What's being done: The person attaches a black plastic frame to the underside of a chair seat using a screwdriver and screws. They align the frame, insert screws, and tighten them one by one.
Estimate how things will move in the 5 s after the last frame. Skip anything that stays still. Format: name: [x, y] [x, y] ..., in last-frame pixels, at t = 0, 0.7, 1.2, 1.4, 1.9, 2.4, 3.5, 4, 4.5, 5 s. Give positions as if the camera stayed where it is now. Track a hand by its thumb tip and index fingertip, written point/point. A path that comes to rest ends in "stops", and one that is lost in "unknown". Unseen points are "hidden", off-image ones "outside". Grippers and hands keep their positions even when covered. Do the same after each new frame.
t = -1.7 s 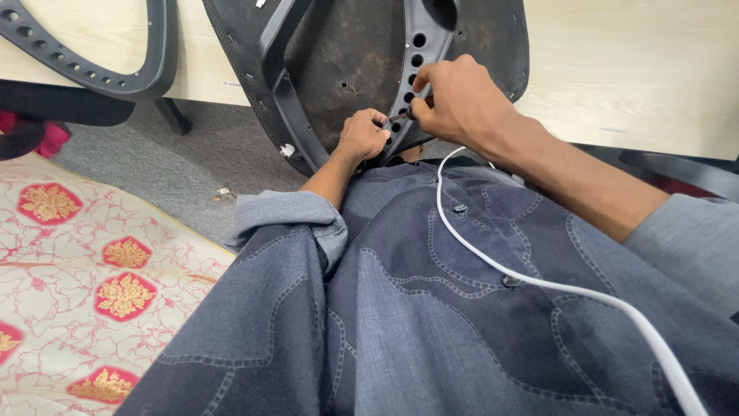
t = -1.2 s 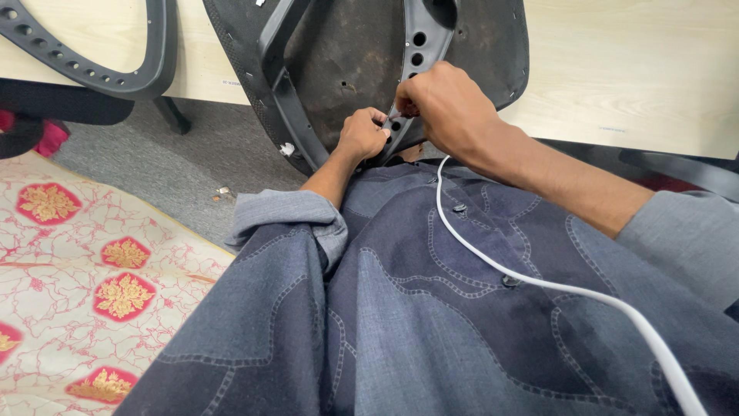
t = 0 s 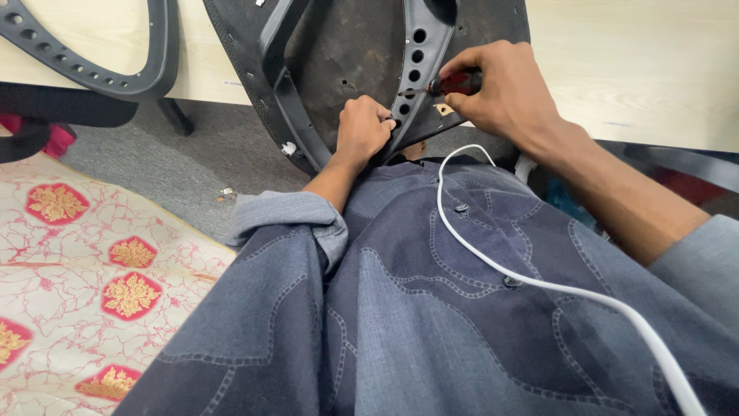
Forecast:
red-handled screwdriver: [450, 84] [451, 97] [449, 98] [450, 98] [450, 99] [454, 98] [460, 97] [458, 98] [462, 99] [463, 90]
left hand: [392, 122]/[388, 113] [385, 124]/[379, 115] [391, 119]/[380, 107] [390, 121]/[385, 110] [387, 124]/[379, 125] [389, 129]/[376, 118] [393, 127]/[381, 131] [362, 96]/[355, 106] [369, 74]/[365, 77] [397, 139]/[381, 129]
right hand: [448, 95]/[445, 72] [451, 107]/[445, 84] [449, 110]/[444, 87] [448, 109]/[444, 86] [450, 111]/[446, 89] [454, 111]/[449, 87] [455, 112]/[451, 87] [457, 112]/[453, 89] [457, 110]/[453, 87] [459, 101]/[460, 78]

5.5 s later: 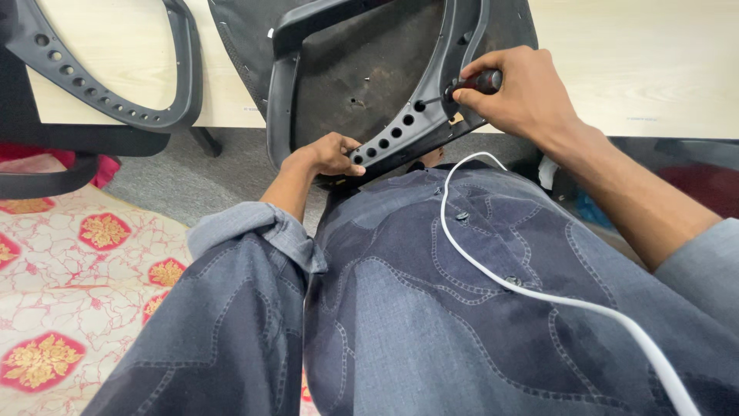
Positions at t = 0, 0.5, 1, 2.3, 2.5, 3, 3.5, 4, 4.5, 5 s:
red-handled screwdriver: [468, 87] [456, 86] [453, 89] [447, 83] [431, 86] [409, 91] [413, 75] [421, 80] [427, 80] [432, 75]
black plastic armrest frame: [408, 120] [408, 120] [407, 122] [410, 129] [412, 128] [416, 133] stops
left hand: [364, 174]/[367, 153] [390, 156]/[384, 122] [389, 158]/[383, 126] [386, 165]/[384, 136] [385, 164]/[379, 147] [417, 114]/[412, 100] [417, 98]/[413, 88] [428, 99]/[422, 88] [437, 99]/[428, 84] [426, 99]/[433, 75]
right hand: [460, 95]/[466, 74] [449, 95]/[452, 76] [447, 100]/[449, 78] [433, 89]/[437, 90] [423, 98]/[422, 82] [432, 103]/[410, 96] [408, 84]/[435, 77] [434, 95]/[423, 81] [441, 89]/[434, 72] [433, 92]/[443, 75]

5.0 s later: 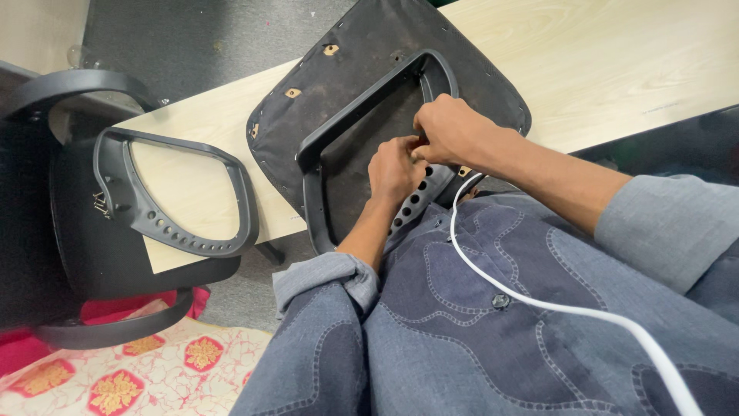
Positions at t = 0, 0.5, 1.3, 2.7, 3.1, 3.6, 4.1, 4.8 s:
red-handled screwdriver: [420, 140] [417, 145] [416, 146] [415, 157] [419, 150] [414, 152] [415, 139] [416, 145]
left hand: [423, 159]/[423, 138] [430, 156]/[422, 146] [430, 159]/[420, 153] [425, 169]/[420, 157] [423, 167]/[420, 153] [425, 163]/[423, 152] [424, 158]/[414, 144] [422, 159]/[416, 145]
right hand: [423, 154]/[429, 138] [429, 142]/[412, 139] [430, 147]/[415, 142] [427, 169]/[416, 160] [427, 160]/[426, 146] [427, 156]/[416, 150] [417, 147]/[415, 129] [412, 158]/[421, 142]

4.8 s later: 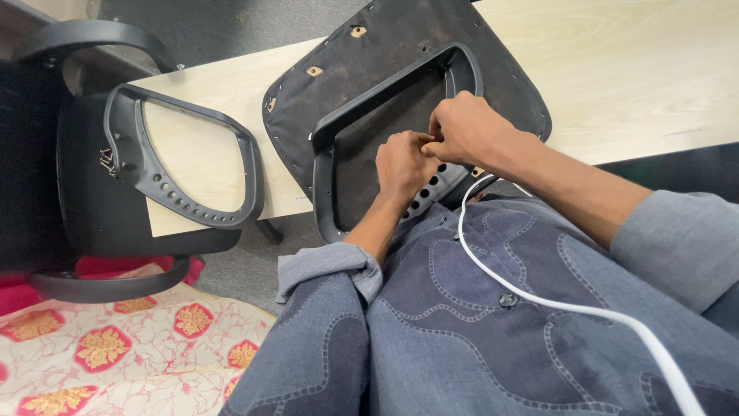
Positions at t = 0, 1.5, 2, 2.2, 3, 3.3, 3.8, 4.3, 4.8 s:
right hand: [430, 151]/[441, 136] [436, 143]/[424, 121] [421, 133]/[421, 110] [423, 133]/[429, 110] [428, 131]/[422, 111] [427, 132]/[429, 109] [428, 133]/[429, 112] [431, 133]/[430, 113] [432, 136]/[429, 118]

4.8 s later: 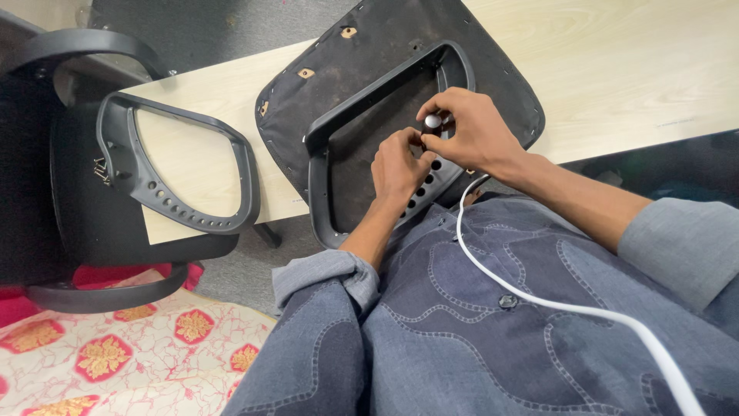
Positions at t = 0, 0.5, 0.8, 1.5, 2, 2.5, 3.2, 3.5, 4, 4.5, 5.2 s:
red-handled screwdriver: [431, 128] [431, 127] [432, 127] [442, 131] [443, 129] [460, 148] [463, 154] [466, 160] [463, 146] stops
black plastic armrest frame: [430, 179] [430, 179] [430, 179] [430, 179] [430, 175] [440, 180] [441, 192] [442, 193] [446, 185] [439, 186] [439, 185]
left hand: [432, 153]/[422, 143] [431, 153]/[420, 142] [432, 152]/[420, 141] [437, 156]/[428, 140] [434, 203]/[409, 182] [432, 214]/[411, 194] [432, 225]/[414, 217] [431, 226]/[414, 217] [435, 217]/[421, 209] [425, 213]/[421, 186] [420, 199]/[425, 178]
right hand: [426, 135]/[423, 118] [427, 133]/[427, 116] [423, 138]/[426, 115] [429, 142]/[436, 131] [425, 135]/[443, 134] [455, 163]/[450, 151] [468, 164]/[458, 153] [461, 158]/[475, 152] [467, 154]/[452, 136] [461, 153]/[458, 144] [464, 154]/[465, 142]

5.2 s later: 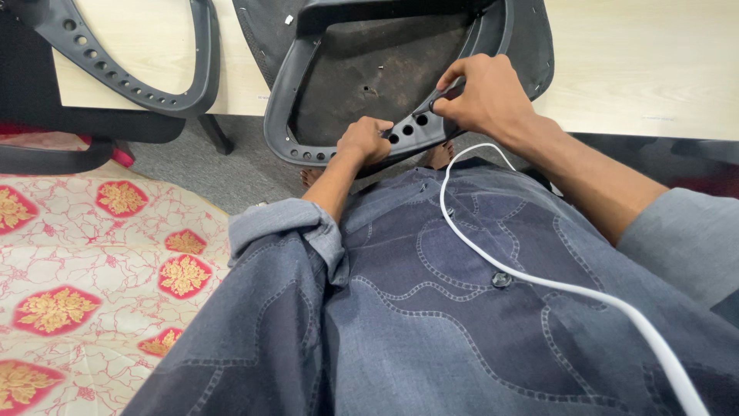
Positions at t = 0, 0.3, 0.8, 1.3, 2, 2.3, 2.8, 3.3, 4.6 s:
red-handled screwdriver: [445, 96] [442, 101] [429, 108] [430, 103] [426, 109] [428, 107] [429, 109] [456, 96] [460, 94]
black plastic armrest frame: [408, 131] [410, 128] [406, 136] [408, 137] [409, 140] [409, 140] [409, 138] [414, 141] [433, 135]
left hand: [381, 144]/[391, 122] [395, 134]/[396, 117] [397, 138]/[401, 129] [398, 139]/[400, 133] [396, 141]/[401, 136] [397, 141]/[401, 136] [396, 137]/[396, 118] [401, 128]/[403, 126] [415, 129]/[406, 122]
right hand: [444, 102]/[447, 89] [442, 113]/[440, 87] [435, 118]/[422, 83] [431, 107]/[424, 65] [431, 119]/[415, 88] [419, 120]/[425, 84] [445, 116]/[419, 84] [470, 106]/[453, 72] [472, 105]/[459, 71]

